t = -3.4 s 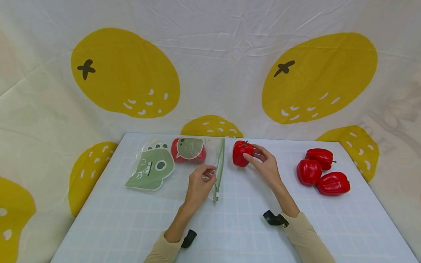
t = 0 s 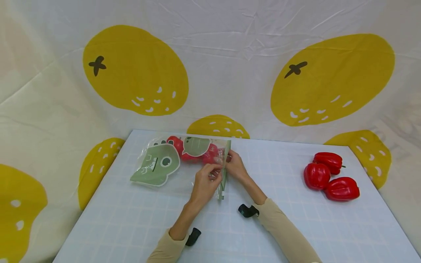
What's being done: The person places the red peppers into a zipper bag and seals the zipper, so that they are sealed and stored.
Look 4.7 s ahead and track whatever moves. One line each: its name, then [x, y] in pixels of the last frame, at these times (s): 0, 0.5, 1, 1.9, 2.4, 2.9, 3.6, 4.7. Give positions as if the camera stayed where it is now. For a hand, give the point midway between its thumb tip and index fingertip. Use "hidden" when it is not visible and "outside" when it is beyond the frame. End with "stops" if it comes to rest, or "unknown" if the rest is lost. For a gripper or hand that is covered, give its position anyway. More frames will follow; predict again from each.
red bell pepper: [180, 148] [176, 148] [173, 148] stops
red bell pepper: [207, 154] [202, 153] stops
right hand: [219, 157] [216, 156] [213, 155] [226, 159] [239, 157] [257, 156] [281, 157] [316, 166]

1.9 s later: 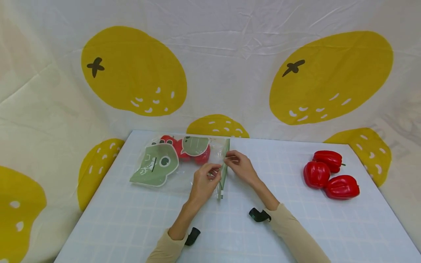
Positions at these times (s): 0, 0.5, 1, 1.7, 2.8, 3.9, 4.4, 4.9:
red bell pepper: [316, 175] [316, 175] [316, 175] [316, 175] [316, 175] [317, 175] [314, 176] [306, 172]
right hand: [225, 158] [238, 156] [256, 155] [280, 155] [316, 164] [322, 171] [316, 171] [311, 170]

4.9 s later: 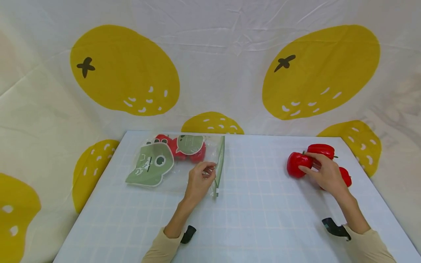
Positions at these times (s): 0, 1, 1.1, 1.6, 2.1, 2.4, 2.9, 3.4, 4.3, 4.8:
red bell pepper: [299, 165] [270, 153] [266, 153] [248, 151] [233, 153] [227, 155] [219, 159] [213, 164] [202, 166] [196, 167]
right hand: [305, 163] [278, 151] [274, 151] [255, 149] [241, 150] [233, 153] [224, 157] [218, 162] [212, 169] [210, 168]

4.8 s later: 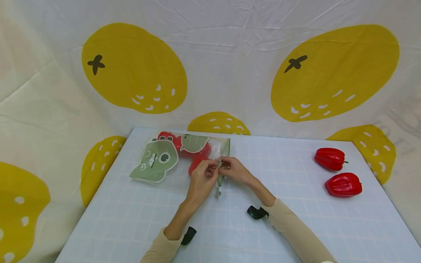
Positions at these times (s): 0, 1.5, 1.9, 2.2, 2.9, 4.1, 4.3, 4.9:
right hand: [214, 168] [224, 167] [233, 165] [241, 163] [266, 153] [312, 144] [319, 145] [326, 149]

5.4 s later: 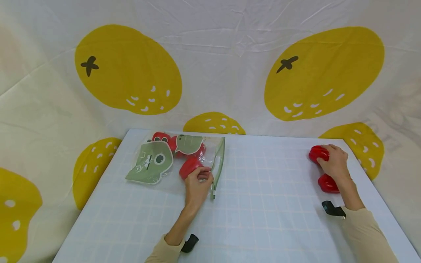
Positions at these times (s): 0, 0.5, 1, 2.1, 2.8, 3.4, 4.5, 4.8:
red bell pepper: [322, 156] [322, 156] [321, 156] [304, 151] [282, 152] [262, 153] [229, 159] [224, 161]
right hand: [323, 153] [324, 155] [325, 154] [311, 147] [292, 148] [271, 149] [237, 155] [229, 156]

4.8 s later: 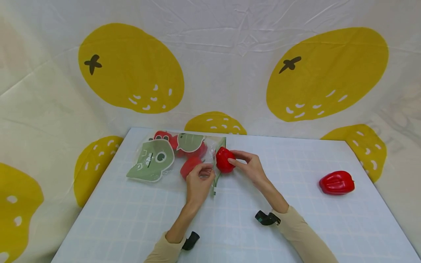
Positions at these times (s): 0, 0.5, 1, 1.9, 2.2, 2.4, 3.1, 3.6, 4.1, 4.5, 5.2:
red bell pepper: [192, 168] [192, 168] [187, 169] [179, 171] [177, 171] [175, 170] [171, 169] stops
red bell pepper: [225, 160] [216, 161] [209, 158] [201, 157] [199, 158] [198, 159] [194, 162] stops
right hand: [230, 156] [221, 158] [217, 158] [213, 162] [211, 162] [211, 163] [208, 165] [216, 163] [227, 159] [239, 156] [265, 154]

